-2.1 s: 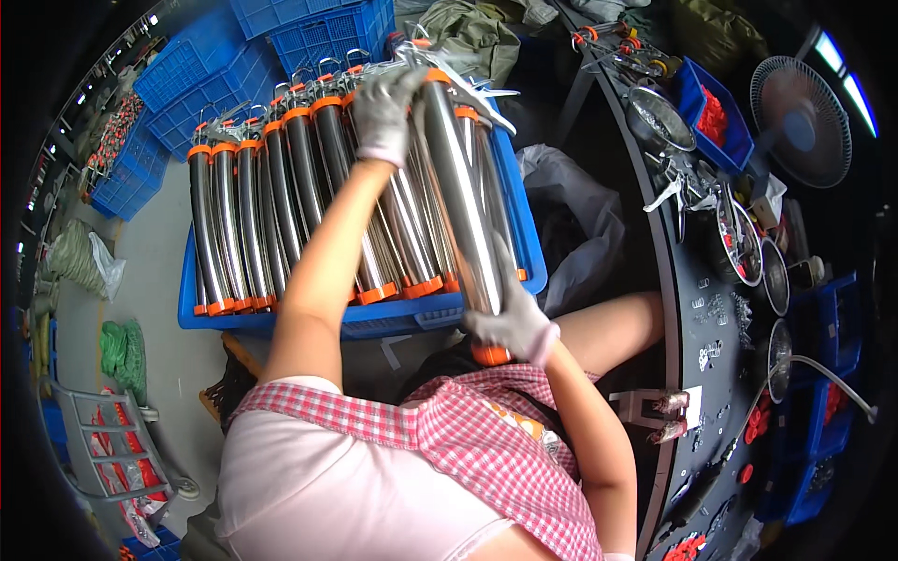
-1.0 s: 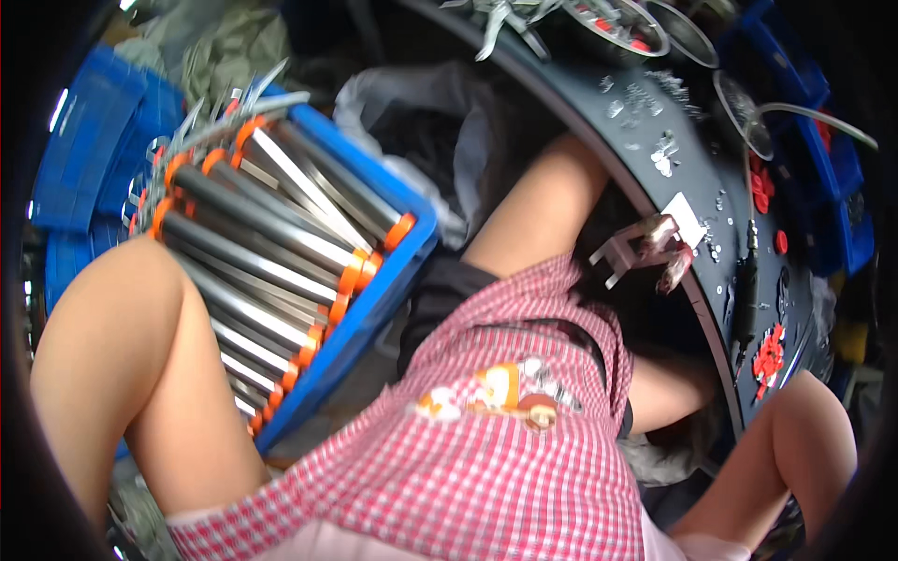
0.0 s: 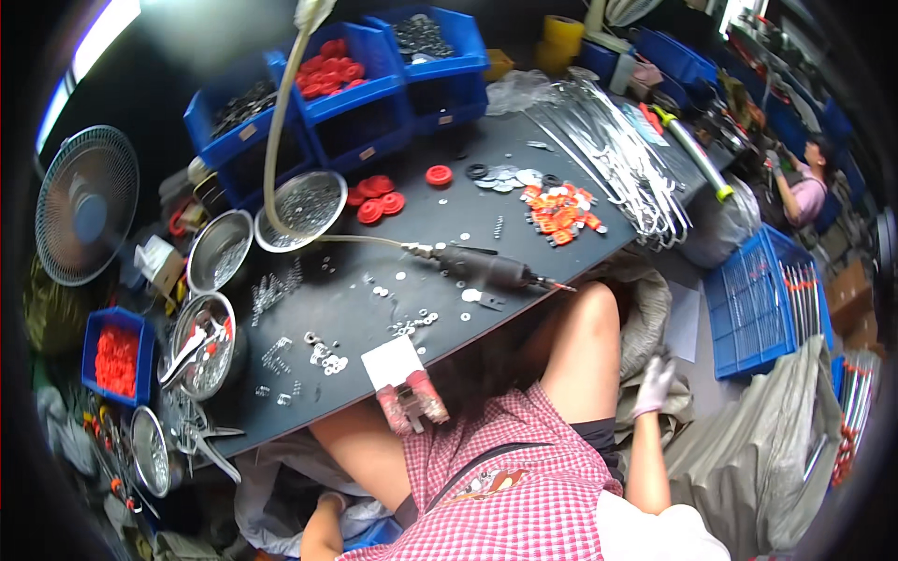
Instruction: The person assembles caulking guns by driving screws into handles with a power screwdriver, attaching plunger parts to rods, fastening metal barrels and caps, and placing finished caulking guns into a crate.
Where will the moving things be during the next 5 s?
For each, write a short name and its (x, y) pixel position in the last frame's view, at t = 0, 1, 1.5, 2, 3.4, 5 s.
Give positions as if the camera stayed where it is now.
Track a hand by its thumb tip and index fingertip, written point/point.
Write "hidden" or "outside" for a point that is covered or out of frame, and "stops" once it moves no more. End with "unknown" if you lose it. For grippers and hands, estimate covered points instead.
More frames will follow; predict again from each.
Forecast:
metal caulking gun handle: hidden hidden hidden hidden (314, 540) (328, 422)
left hand: (323, 461)/(314, 445) (317, 511)/(306, 503) (315, 480)/(305, 473) (287, 502)/(280, 501) (314, 560)/(290, 535) (347, 439)/(347, 427)
right hand: (656, 356)/(673, 348) (852, 287)/(833, 255) unknown

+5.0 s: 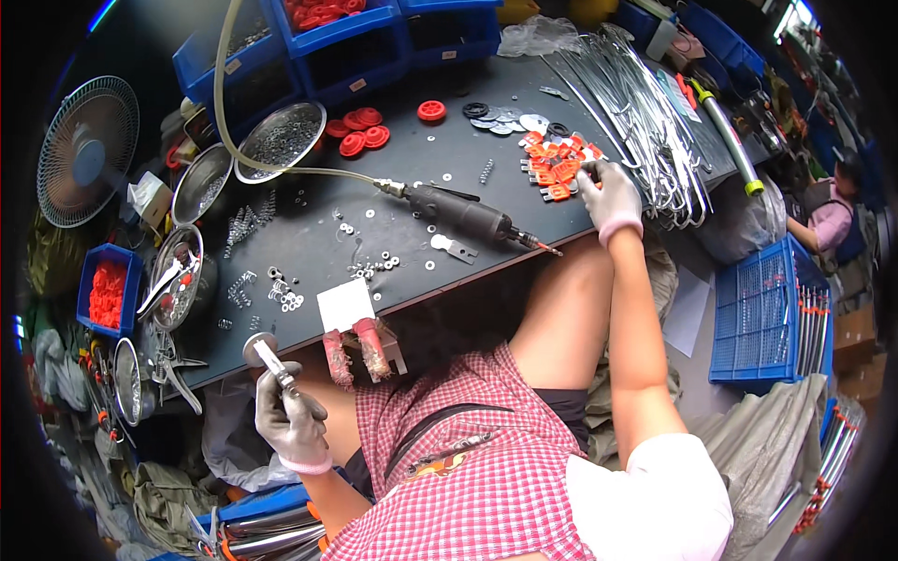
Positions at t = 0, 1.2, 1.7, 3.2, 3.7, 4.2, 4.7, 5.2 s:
metal caulking gun handle: (271, 362) (309, 269) (319, 292) (226, 378) (272, 320) (247, 366) (245, 371) (254, 345)
orange release tab: (575, 184) (351, 342) (345, 351) (261, 382) (348, 343) (271, 388) (272, 396) (279, 372)
left hand: (286, 381)/(290, 369) (326, 314)/(321, 285) (324, 340)/(332, 305) (276, 386)/(206, 378) (346, 358)/(305, 323) (288, 395)/(241, 371) (285, 400)/(236, 378) (294, 377)/(246, 350)
right hand: (574, 173)/(584, 174) (353, 322)/(343, 330) (339, 344)/(349, 333) (282, 245)/(276, 241) (340, 327)/(319, 314) (644, 215)/(645, 205) (645, 139)/(651, 126) (679, 185)/(681, 198)

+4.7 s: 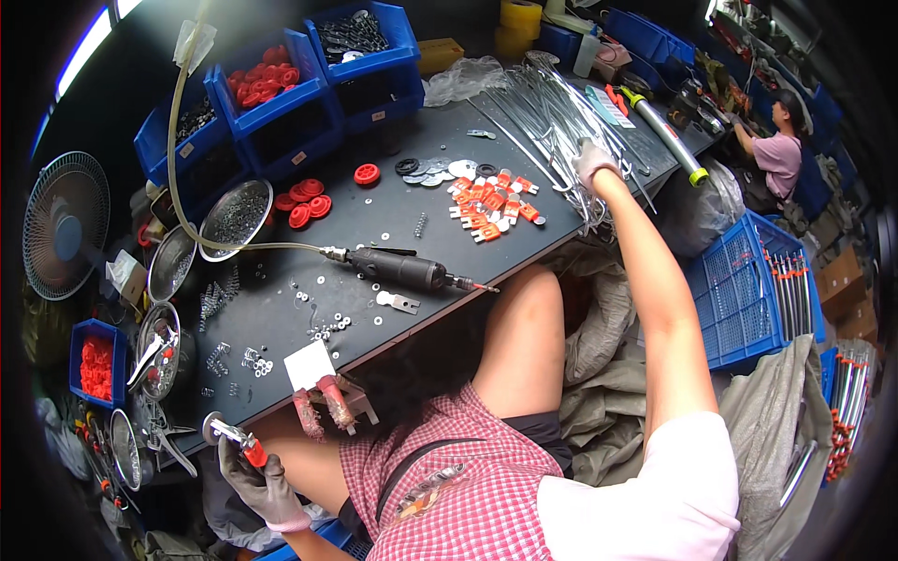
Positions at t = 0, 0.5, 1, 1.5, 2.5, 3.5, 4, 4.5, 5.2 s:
metal caulking gun handle: (229, 432) (233, 408) (242, 390) (227, 352) (219, 382) (252, 384) (238, 389) (263, 385) (264, 394)
orange release tab: (255, 453) (258, 431) (268, 420) (248, 367) (261, 380) (271, 406) (267, 413) (288, 409) (292, 415)
hooked steel plunger rod: hidden (601, 179) (616, 210) (383, 369) (359, 398) (419, 421) (396, 429) (424, 425) (432, 427)
left hand: (267, 456)/(221, 440) (272, 434)/(227, 413) (282, 425)/(236, 399) (264, 378)/(233, 349) (279, 391)/(237, 360) (284, 410)/(246, 389) (282, 417)/(242, 393) (301, 412)/(259, 384) (305, 418)/(264, 394)
right hand: (577, 158)/(582, 143) (610, 195)/(615, 207) (601, 331)/(581, 282) (499, 398)/(462, 379) (473, 419)/(451, 404) (719, 275)/(716, 263) (407, 434)/(378, 415) (602, 329)/(568, 332) (366, 424)/(340, 408)

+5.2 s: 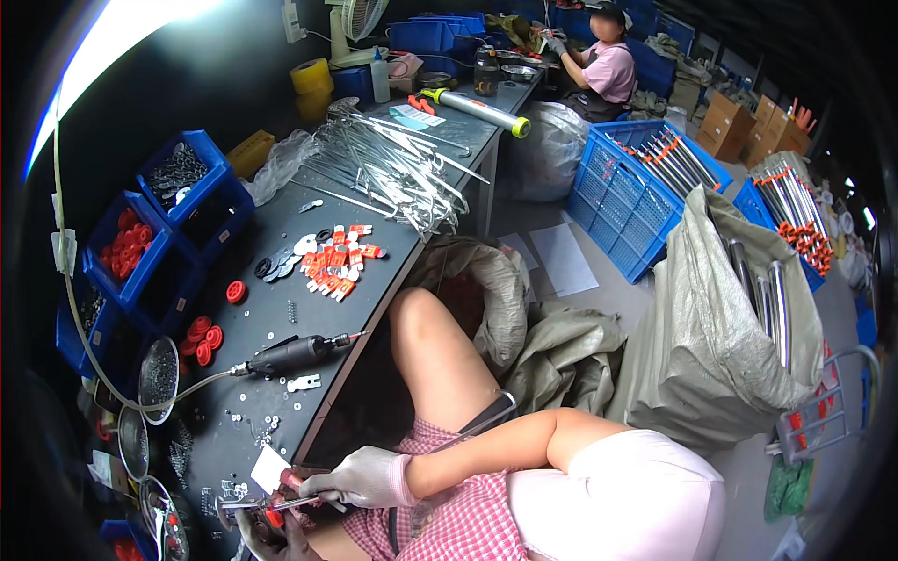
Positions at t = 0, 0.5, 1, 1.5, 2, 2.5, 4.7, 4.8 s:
metal caulking gun handle: (243, 511) (217, 550) outside (236, 542) (296, 526) (320, 530) (314, 518) (314, 518)
orange release tab: (274, 518) (244, 549) (223, 532) (241, 503) hidden hidden hidden hidden
hooked steel plunger rod: (386, 474) (343, 482) (233, 560) (248, 541) (317, 532) hidden (361, 528) (361, 528)
left hand: (285, 516)/(243, 511) (251, 535)/(210, 535) (247, 539)/(190, 527) (163, 547)/(145, 521) (252, 495)/(248, 488) (279, 519)/(275, 513) (141, 479)/(155, 457) (149, 501)/(176, 480)
right hand: (332, 498)/(305, 495) (281, 518)/(258, 508) (228, 519)/(231, 523) (237, 506)/(225, 505) (353, 438)/(342, 435) (448, 324)/(447, 314) (460, 216)/(455, 264) (463, 228)/(456, 286)

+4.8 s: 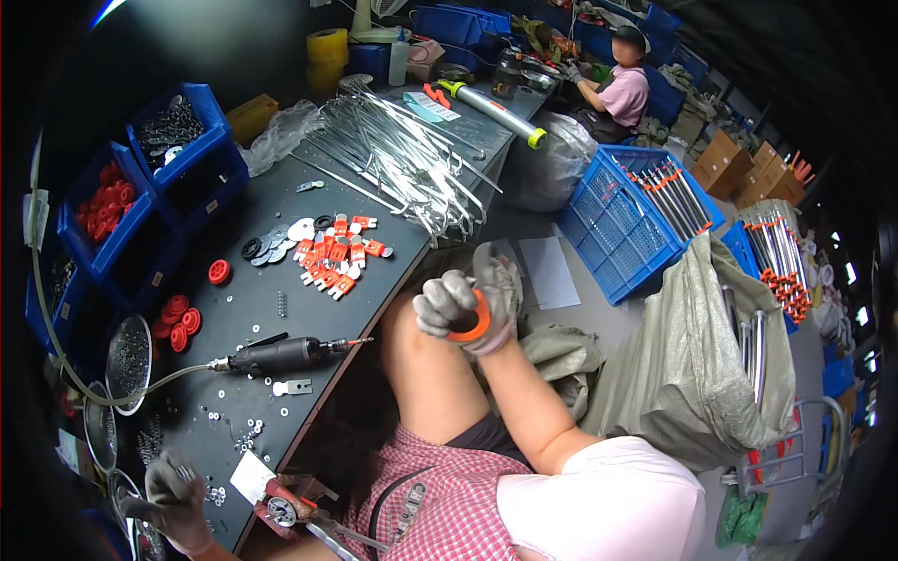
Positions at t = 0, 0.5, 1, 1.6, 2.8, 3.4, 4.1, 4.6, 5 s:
orange ring cap: (469, 317) (538, 304) (377, 470) (343, 209) (279, 495) (294, 464) (310, 433) (280, 456) (290, 450)
black plastic disc: (253, 248) (253, 248) (253, 248) (253, 248) (236, 455) (285, 503) (284, 513) stops
small coil spring: hidden hidden hidden (263, 530) (269, 494) hidden hidden hidden hidden
left hand: (131, 514)/(160, 491) (193, 560)/(194, 533) (265, 538)/(231, 520) (266, 533)/(245, 521) (277, 494)/(267, 493) (320, 507)/(265, 483) (307, 523)/(260, 488) (304, 519)/(258, 487) (312, 522)/(264, 485)
right hand: (496, 241)/(482, 301) (592, 269)/(544, 319) (326, 457)/(359, 468) (314, 219)/(315, 203) (262, 469)/(247, 450) (306, 487)/(290, 484) (303, 437)/(292, 430) (273, 452)/(265, 452) (284, 447)/(276, 447)

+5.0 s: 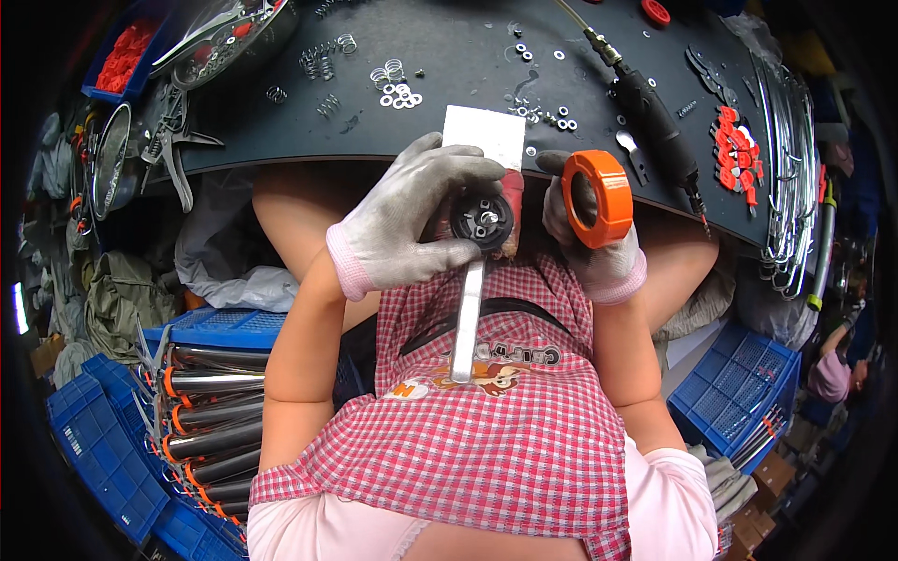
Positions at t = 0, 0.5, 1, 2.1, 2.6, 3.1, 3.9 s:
orange ring cap: (596, 199) (579, 211) (490, 205) (485, 215) (477, 225) (476, 223) (500, 244)
round metal plate: hidden hidden hidden (736, 100) (724, 100) (476, 214) (500, 244)
black power screwdriver: (655, 126) (655, 126) (655, 126) (655, 126) (655, 126) (655, 126) (669, 109)
left hand: (472, 256)/(494, 167) (466, 250)/(497, 172) (474, 244)/(472, 141) (482, 238)/(456, 173) (491, 241)/(448, 181) (510, 228)/(464, 163) (490, 173)/(465, 78)
right hand: (586, 184)/(546, 160) (568, 197)/(536, 174) (519, 181)/(512, 157) (756, 124)/(756, 118) (726, 84)/(729, 84) (500, 215)/(500, 192) (660, 124)/(674, 101)

